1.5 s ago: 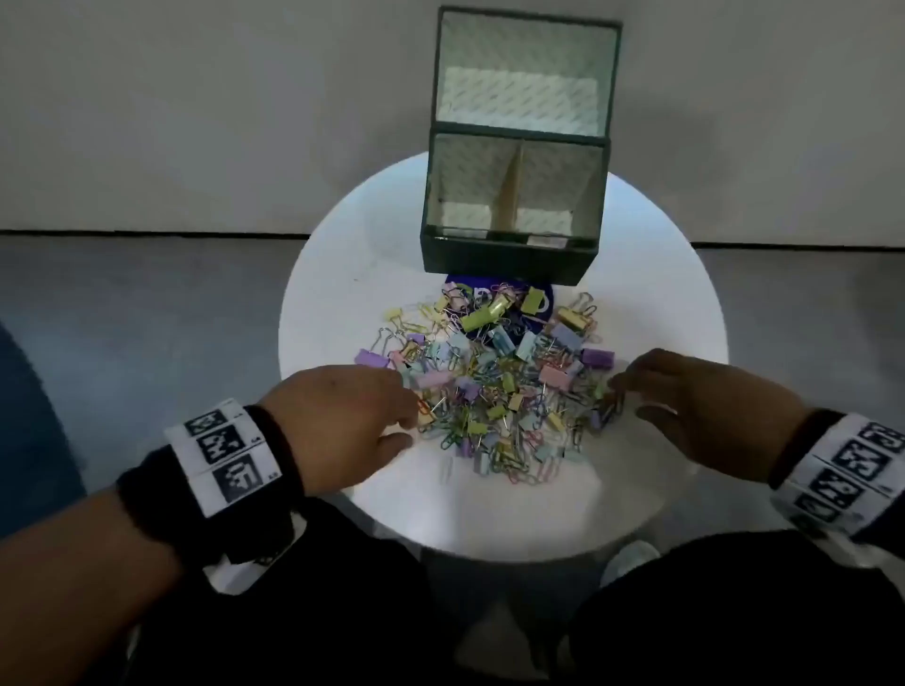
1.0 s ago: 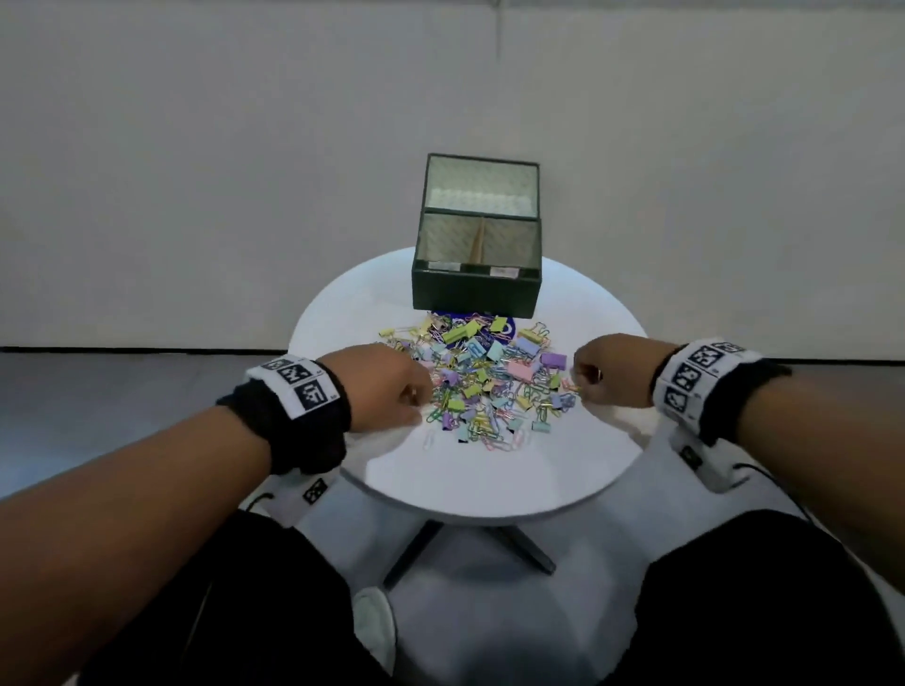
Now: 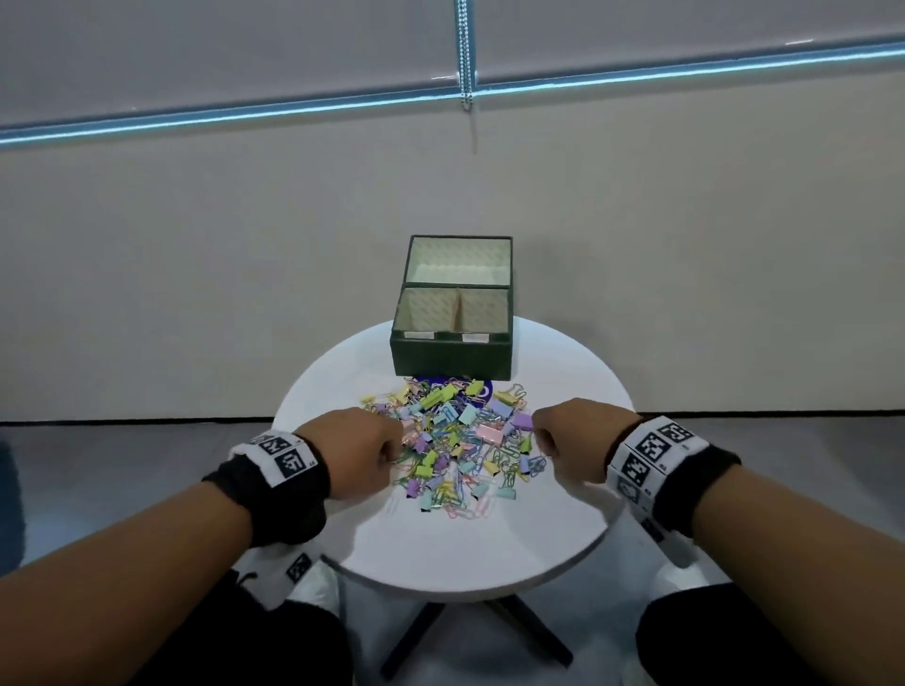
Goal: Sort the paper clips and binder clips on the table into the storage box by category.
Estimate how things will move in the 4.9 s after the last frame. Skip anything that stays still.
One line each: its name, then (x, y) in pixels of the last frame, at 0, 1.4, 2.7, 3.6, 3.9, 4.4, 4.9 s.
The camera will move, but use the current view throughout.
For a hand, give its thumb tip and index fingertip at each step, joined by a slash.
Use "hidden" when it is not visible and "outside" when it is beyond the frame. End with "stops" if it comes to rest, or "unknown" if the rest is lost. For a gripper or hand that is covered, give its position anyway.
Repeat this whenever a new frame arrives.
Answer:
left hand: (380, 458)/(386, 460) (459, 300)/(466, 304) (416, 447)/(428, 433) (412, 445)/(424, 441) (401, 446)/(406, 450) (399, 424)/(416, 432) (405, 439)/(401, 447)
right hand: (571, 457)/(551, 453) (496, 305)/(487, 293) (516, 437)/(524, 449) (499, 453)/(505, 448) (505, 451)/(501, 459) (506, 448)/(511, 450) (507, 462)/(500, 458)

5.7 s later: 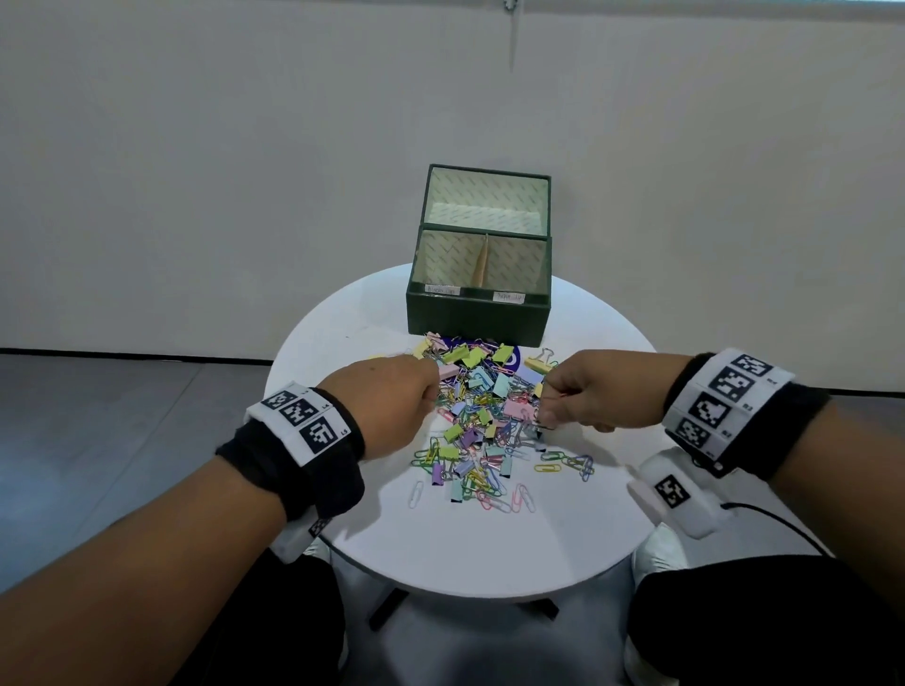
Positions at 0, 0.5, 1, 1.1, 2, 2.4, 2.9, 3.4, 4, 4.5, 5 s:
left hand: (428, 394)/(427, 401) (440, 386)/(433, 393) (444, 328)/(443, 336) (468, 290)/(465, 298) (409, 335)/(422, 334) (430, 375)/(417, 375) (444, 464)/(443, 441) (429, 475)/(436, 434) (416, 435)/(405, 434) (437, 438)/(447, 429) (438, 433)/(434, 433)
right hand: (537, 419)/(562, 423) (564, 470)/(569, 455) (554, 475)/(581, 469) (550, 471)/(574, 474) (538, 271)/(520, 249) (593, 460)/(582, 452) (596, 437)/(611, 433) (511, 479)/(543, 468) (500, 521)/(534, 498) (519, 401)/(540, 404) (520, 263)/(503, 238)

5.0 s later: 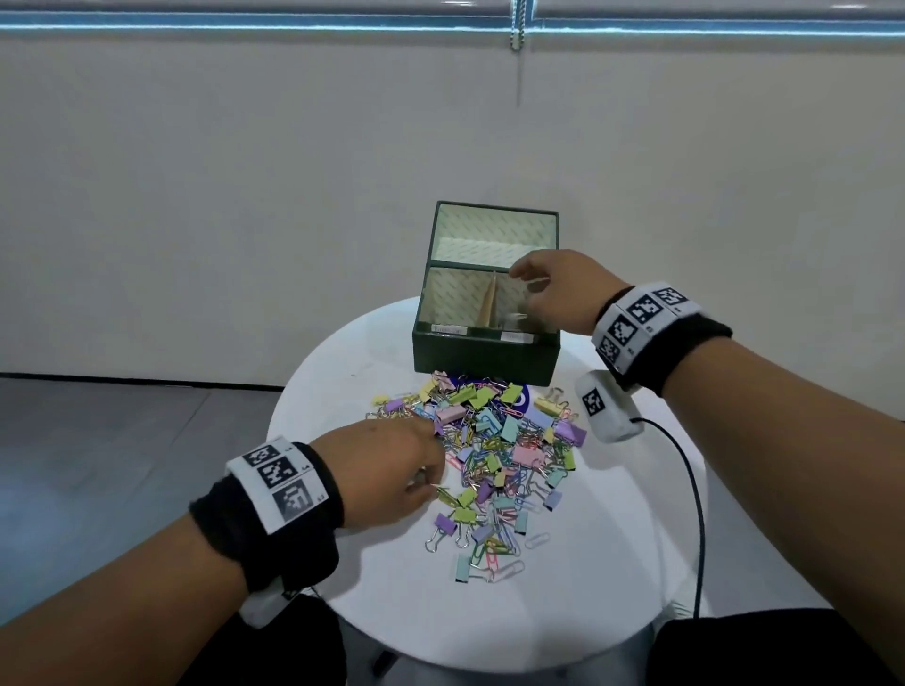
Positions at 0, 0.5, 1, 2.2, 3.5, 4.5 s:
yellow paper clip: hidden (459, 414) (508, 308) hidden hidden hidden
left hand: (443, 485)/(439, 483) (450, 416)/(433, 429) (495, 304)/(484, 316) (435, 473)/(443, 458) (455, 468)/(463, 454) (448, 426)/(454, 429)
right hand: (527, 303)/(510, 278) (596, 412)/(576, 412) (588, 428)/(571, 416) (600, 387)/(588, 401) (562, 411)/(564, 417) (570, 345)/(568, 352)

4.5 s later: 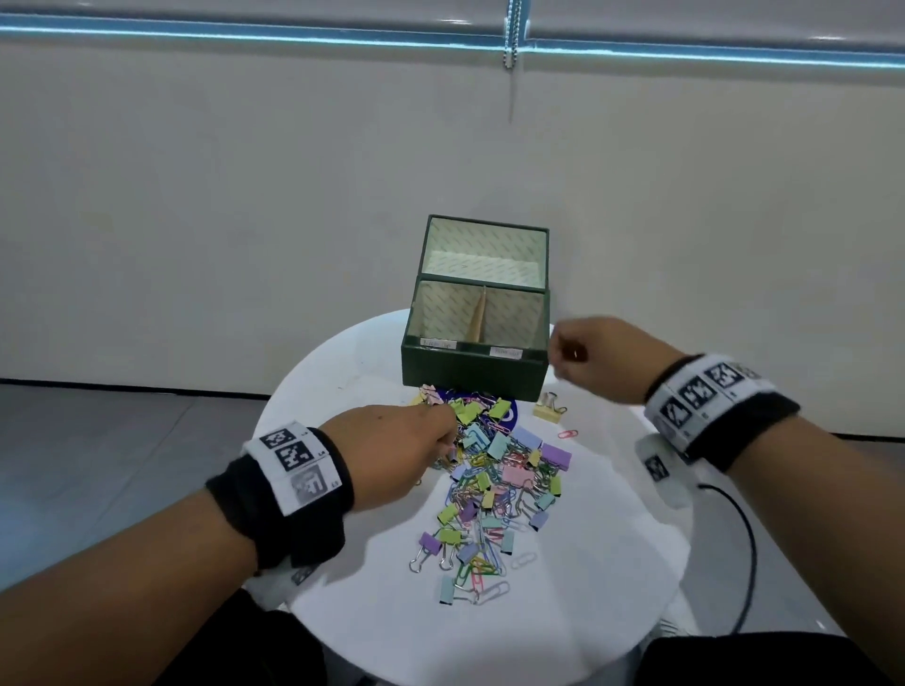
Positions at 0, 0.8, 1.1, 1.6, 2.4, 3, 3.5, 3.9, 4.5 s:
left hand: (435, 443)/(442, 447) (471, 292)/(481, 291) (376, 407)/(392, 393) (407, 415)/(407, 406) (374, 389)/(381, 401) (392, 415)/(394, 424) (406, 372)/(400, 389) (409, 406)/(418, 423) (407, 495)/(409, 480)
right hand: (560, 362)/(557, 369) (586, 419)/(590, 426) (571, 402)/(579, 423) (459, 426)/(451, 426) (468, 427)/(469, 440) (465, 452)/(471, 447) (465, 425)/(484, 425) (469, 474)/(467, 471) (484, 431)/(482, 442)

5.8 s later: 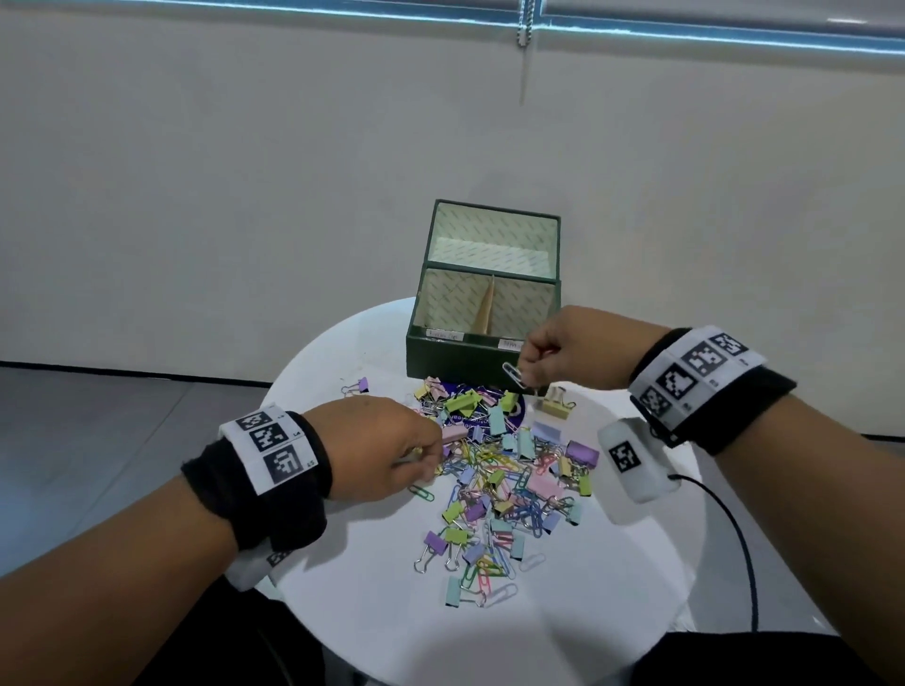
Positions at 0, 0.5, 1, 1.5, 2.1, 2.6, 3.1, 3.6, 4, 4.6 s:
pink paper clip: hidden hidden hidden hidden hidden hidden hidden hidden (457, 406) (448, 449)
left hand: (434, 464)/(430, 467) (440, 434)/(438, 438) (516, 303)/(509, 311) (494, 315)/(500, 313) (452, 472)/(464, 471) (489, 462)/(497, 447) (457, 413)/(441, 416) (483, 462)/(486, 457) (459, 400)/(457, 398) (445, 462)/(441, 465)
right hand: (518, 376)/(523, 382) (536, 310)/(516, 298) (602, 410)/(589, 412) (580, 415)/(591, 419) (593, 419)/(593, 439) (536, 451)/(523, 450) (510, 481)/(505, 463) (518, 448)/(524, 456) (543, 403)/(552, 420) (548, 368)/(545, 369)

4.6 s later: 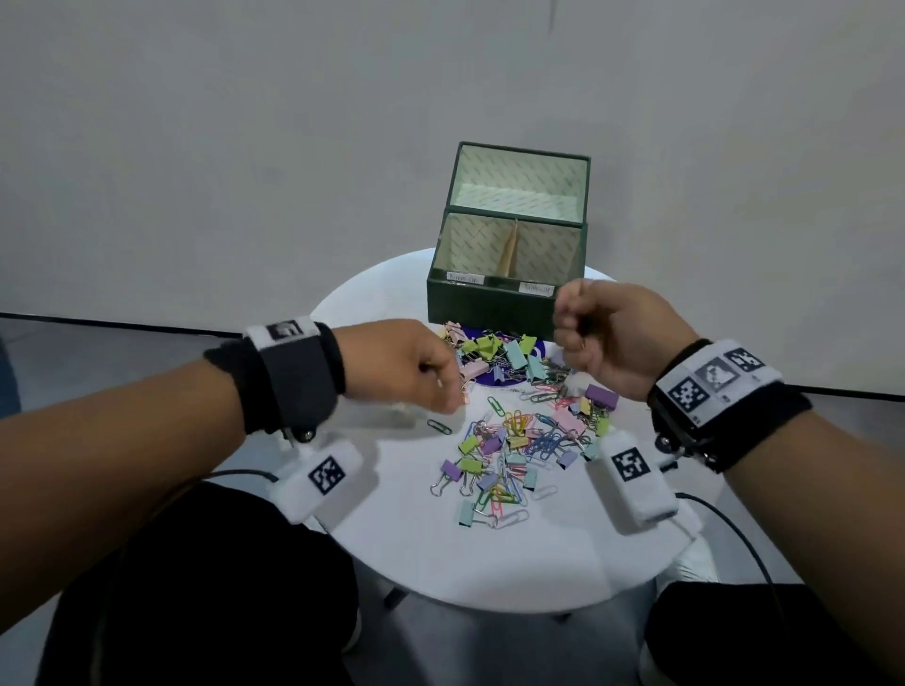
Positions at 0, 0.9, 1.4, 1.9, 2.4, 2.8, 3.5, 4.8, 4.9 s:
left hand: (458, 401)/(454, 403) (477, 295)/(471, 304) (531, 248)/(544, 247) (456, 236)/(470, 234) (385, 319)/(399, 304) (390, 331)/(412, 321) (417, 366)/(421, 367) (397, 371)/(396, 364) (400, 374)/(404, 363)
right hand: (564, 310)/(561, 310) (561, 291)/(565, 297) (566, 239)/(541, 236) (559, 266)/(538, 255) (416, 350)/(414, 344) (423, 376)/(406, 373) (455, 350)/(460, 351) (471, 365)/(462, 364) (479, 367)/(462, 363)

